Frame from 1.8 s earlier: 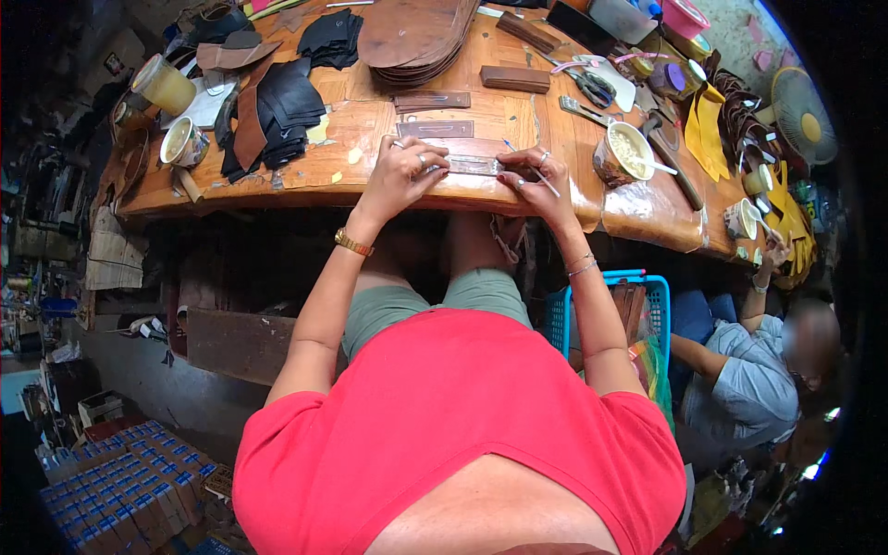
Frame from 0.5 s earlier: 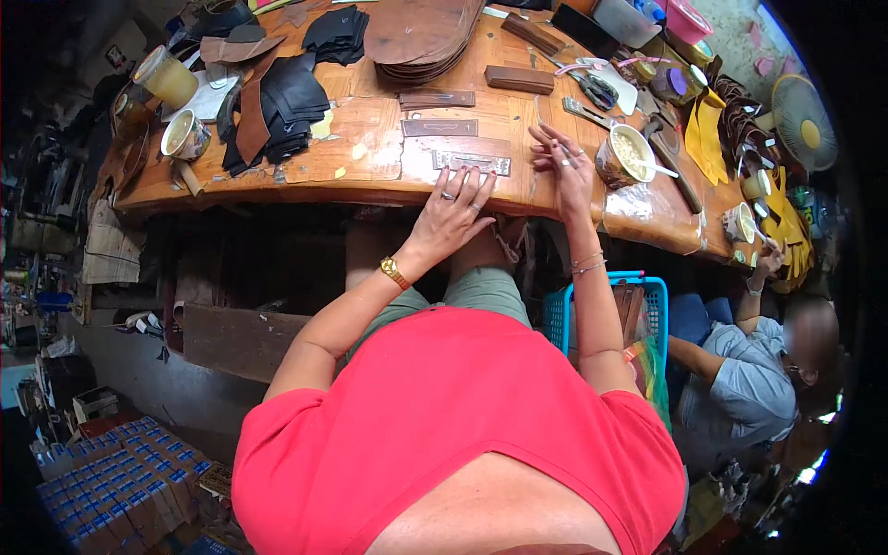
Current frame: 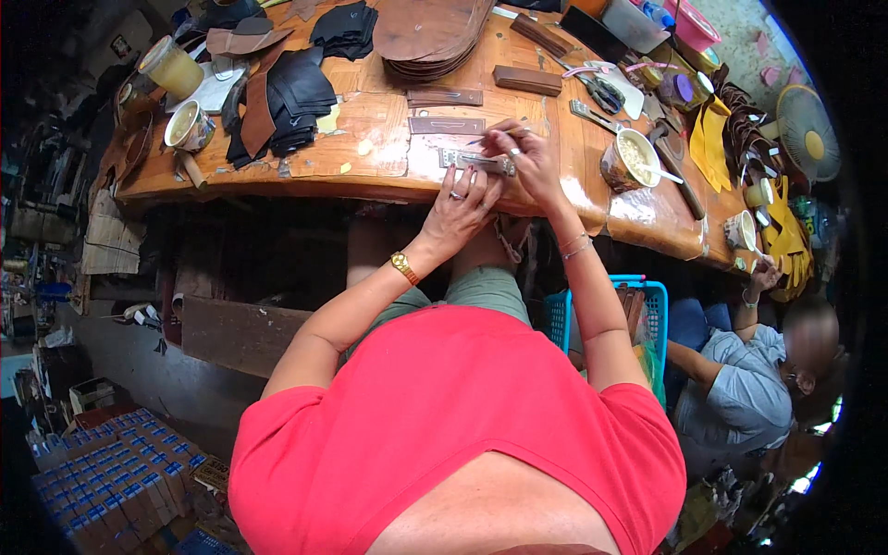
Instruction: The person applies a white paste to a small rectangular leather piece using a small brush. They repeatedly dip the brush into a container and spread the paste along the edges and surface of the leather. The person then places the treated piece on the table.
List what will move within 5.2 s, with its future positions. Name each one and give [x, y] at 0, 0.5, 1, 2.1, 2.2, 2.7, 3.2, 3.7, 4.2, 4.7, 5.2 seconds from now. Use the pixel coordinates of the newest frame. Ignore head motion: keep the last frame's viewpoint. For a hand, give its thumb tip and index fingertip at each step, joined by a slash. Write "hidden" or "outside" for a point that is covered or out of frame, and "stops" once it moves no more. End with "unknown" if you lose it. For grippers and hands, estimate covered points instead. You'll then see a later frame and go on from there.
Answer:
thin silver marking pen: [497, 135] [461, 144] [460, 124] [532, 162] [531, 169] [533, 156] [531, 158] [529, 164] [528, 162] [529, 151] [523, 145]
right hand: [497, 135]/[485, 136] [452, 145]/[450, 143] [452, 129]/[452, 129] [526, 157]/[526, 158] [525, 170]/[524, 173] [535, 141]/[529, 150] [527, 149]/[525, 156] [522, 153]/[521, 161] [514, 152]/[514, 157] [520, 142]/[516, 150] [516, 137]/[513, 145]

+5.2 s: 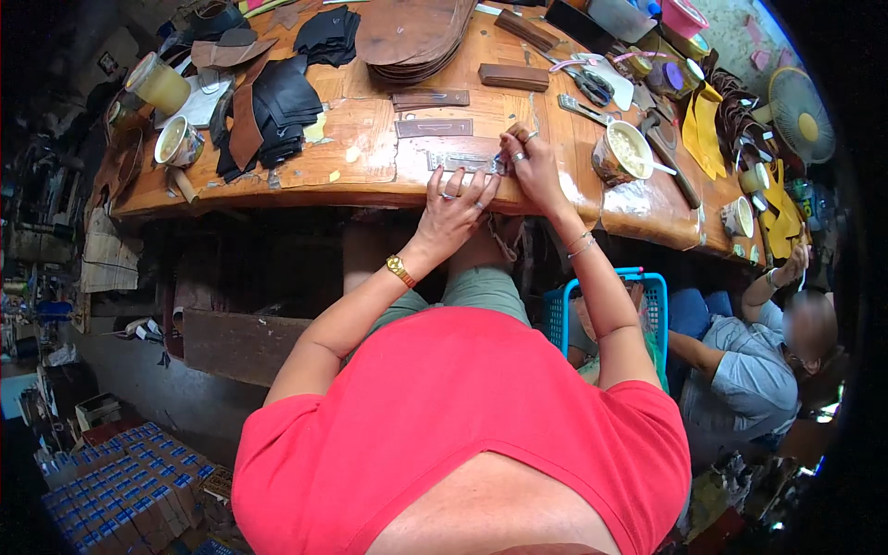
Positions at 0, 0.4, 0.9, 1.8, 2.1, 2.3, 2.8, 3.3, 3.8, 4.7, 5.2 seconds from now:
thin silver marking pen: [512, 143] [469, 143] [504, 152] [457, 130] [472, 139] [472, 140] [465, 145] [465, 148] [462, 150] [454, 141] [450, 137]
left hand: [478, 215]/[497, 178] [479, 220]/[490, 190] [478, 217]/[494, 180] [480, 220]/[486, 197] [478, 221]/[488, 194] [481, 219]/[487, 193] [479, 221]/[486, 197] [479, 218]/[482, 197] [476, 221]/[483, 196] [475, 219]/[486, 195] [474, 220]/[487, 190]
right hand: [505, 135]/[503, 143] [462, 143]/[463, 145] [490, 149]/[497, 150] [449, 142]/[450, 140] [458, 134]/[459, 134] [459, 135]/[458, 138] [454, 144]/[454, 144] [453, 150]/[453, 150] [450, 153]/[449, 150] [439, 140]/[443, 139] [444, 130]/[443, 131]

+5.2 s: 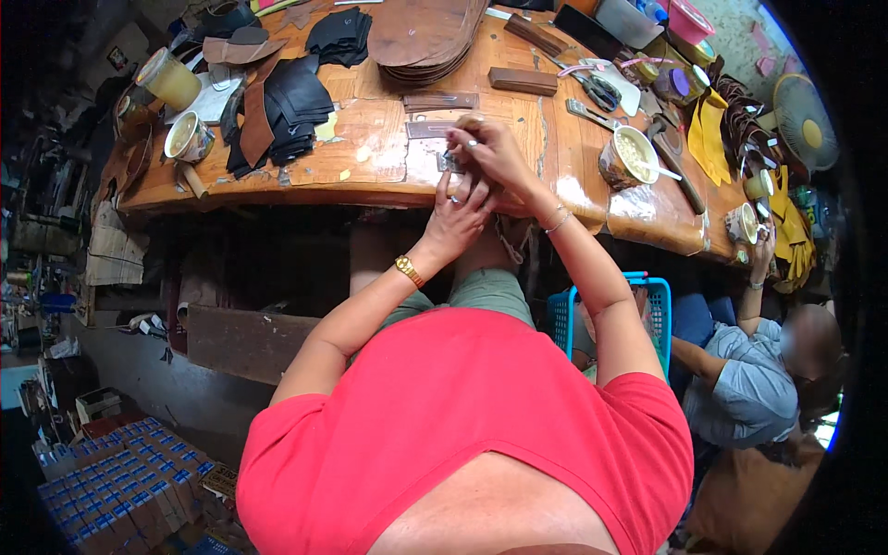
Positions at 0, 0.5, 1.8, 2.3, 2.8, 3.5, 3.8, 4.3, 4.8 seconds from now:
slotted metal template: [469, 164] [480, 166] [533, 140] stops
thin silver marking pen: [459, 139] [523, 163] [580, 158] [542, 187] [524, 130] [521, 118] stops
small brown leather strip: hidden [479, 170] [450, 127] stops
left hand: [481, 222]/[495, 192] [491, 201]/[484, 144] [438, 132]/[439, 103] [543, 205]/[559, 171] [515, 163]/[539, 150] [516, 164]/[534, 146] stops
right hand: [453, 132]/[453, 133] [505, 177]/[507, 160] [565, 152]/[569, 151] [540, 185]/[537, 171] [675, 173]/[689, 167] [678, 181]/[672, 175] [680, 190]/[672, 183] [683, 195]/[677, 188] [670, 194]/[661, 185]

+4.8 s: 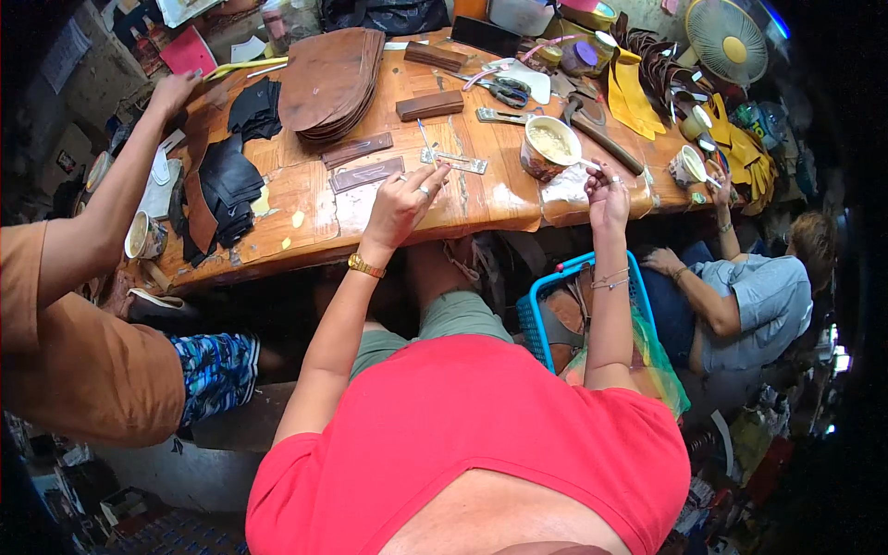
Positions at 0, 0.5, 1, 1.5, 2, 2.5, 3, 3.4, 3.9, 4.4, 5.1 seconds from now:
white plastic spoon: [580, 161] [583, 160] [586, 161] [586, 158] [584, 155] [584, 157] [588, 136] [595, 112] [584, 151] [584, 154] [590, 120]
right hand: [605, 165]/[594, 160] [612, 162]/[601, 157] [624, 163]/[614, 159] [623, 164]/[613, 158] [618, 163]/[607, 155] [614, 164]/[602, 156] [629, 144]/[615, 135] [638, 120]/[622, 111] [618, 155]/[606, 150] [614, 158]/[602, 152] [637, 122]/[620, 113]

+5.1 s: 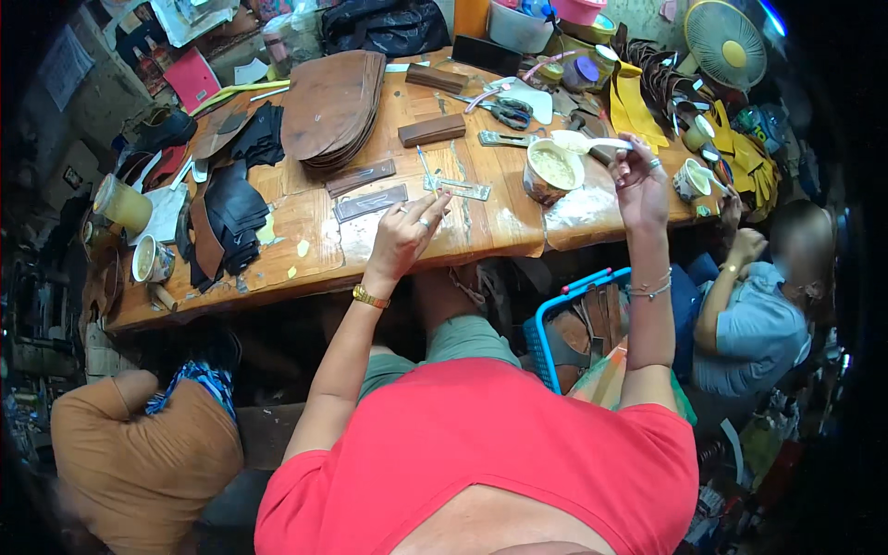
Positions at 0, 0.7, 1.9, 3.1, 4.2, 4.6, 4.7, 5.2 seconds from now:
white plastic spoon: [591, 143] [734, 476] [576, 172] [586, 162] [591, 171] stops
right hand: [638, 142]/[621, 134] [808, 329]/[756, 391] [596, 159]/[586, 162] [603, 153]/[592, 155] [621, 165]/[609, 164] [615, 172]/[602, 172] stops

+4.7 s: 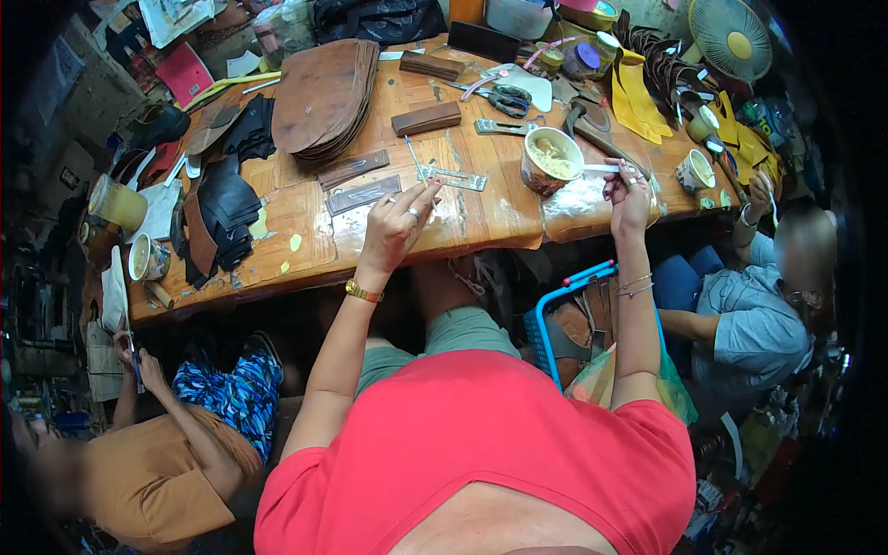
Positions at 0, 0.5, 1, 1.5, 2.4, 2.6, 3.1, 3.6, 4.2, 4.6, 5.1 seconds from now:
white plastic spoon: [587, 166] [586, 166] [584, 172] [583, 171] [586, 173] [586, 164] [627, 127] [727, 535] [587, 123] [578, 160] [577, 164]
left hand: [429, 204]/[436, 183] [434, 205]/[439, 180] [435, 206]/[440, 180] [433, 205]/[439, 181] [428, 204]/[439, 181] [434, 205]/[440, 181] [431, 207]/[438, 183] [433, 207]/[438, 182] [430, 205]/[439, 183] [432, 204]/[440, 182] [460, 238]/[473, 220]
right hand: [624, 161]/[609, 159] [623, 166]/[609, 162] [618, 169]/[604, 167] [618, 170]/[604, 167] [625, 168]/[612, 167] [629, 161]/[613, 158] [678, 79]/[651, 79] unknown

